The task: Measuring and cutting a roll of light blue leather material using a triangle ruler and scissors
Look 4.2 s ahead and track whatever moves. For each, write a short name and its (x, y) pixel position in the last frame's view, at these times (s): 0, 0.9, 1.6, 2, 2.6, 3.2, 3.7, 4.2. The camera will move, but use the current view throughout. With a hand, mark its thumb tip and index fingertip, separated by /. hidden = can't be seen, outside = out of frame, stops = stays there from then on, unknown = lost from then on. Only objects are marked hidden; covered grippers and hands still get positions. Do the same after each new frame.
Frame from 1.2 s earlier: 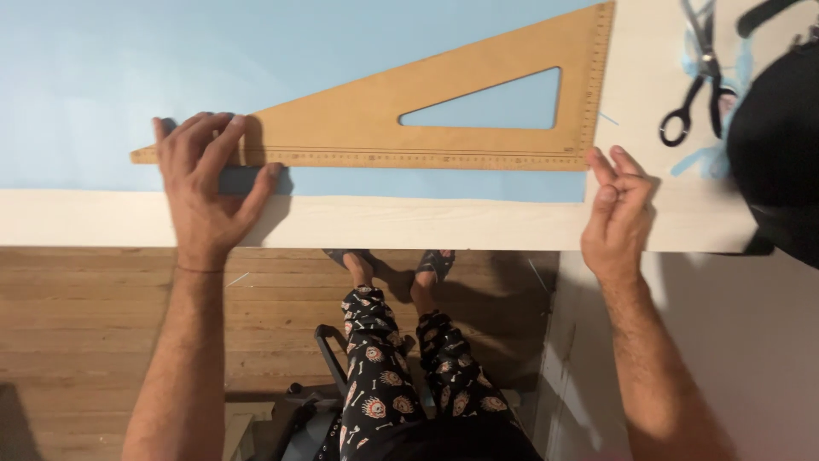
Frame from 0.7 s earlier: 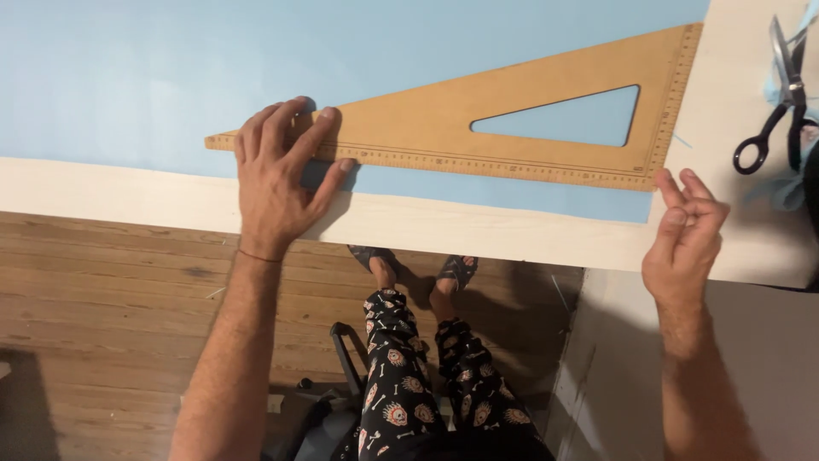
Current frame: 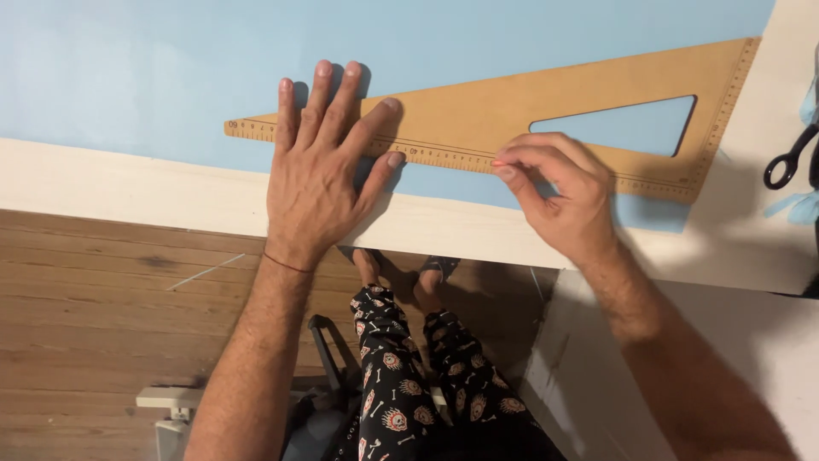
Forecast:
wooden triangle ruler: (512, 124) (507, 127) (522, 140) (539, 136) (550, 133) (551, 134) (706, 374) outside
small orange marking chalk: (496, 164) (472, 192) (462, 188) (476, 187) (486, 190) (493, 211) outside outside
left hand: (402, 155)/(397, 100) (408, 160)/(410, 110) (425, 171)/(427, 125) (443, 167)/(442, 124) (453, 166)/(453, 121) (454, 173)/(451, 122) outside/(502, 430) unknown
right hand: (502, 161)/(502, 160) (470, 203)/(481, 194) (461, 195)/(467, 194) (477, 194)/(479, 195) (487, 195)/(486, 198) (485, 221)/(498, 212) outside outside

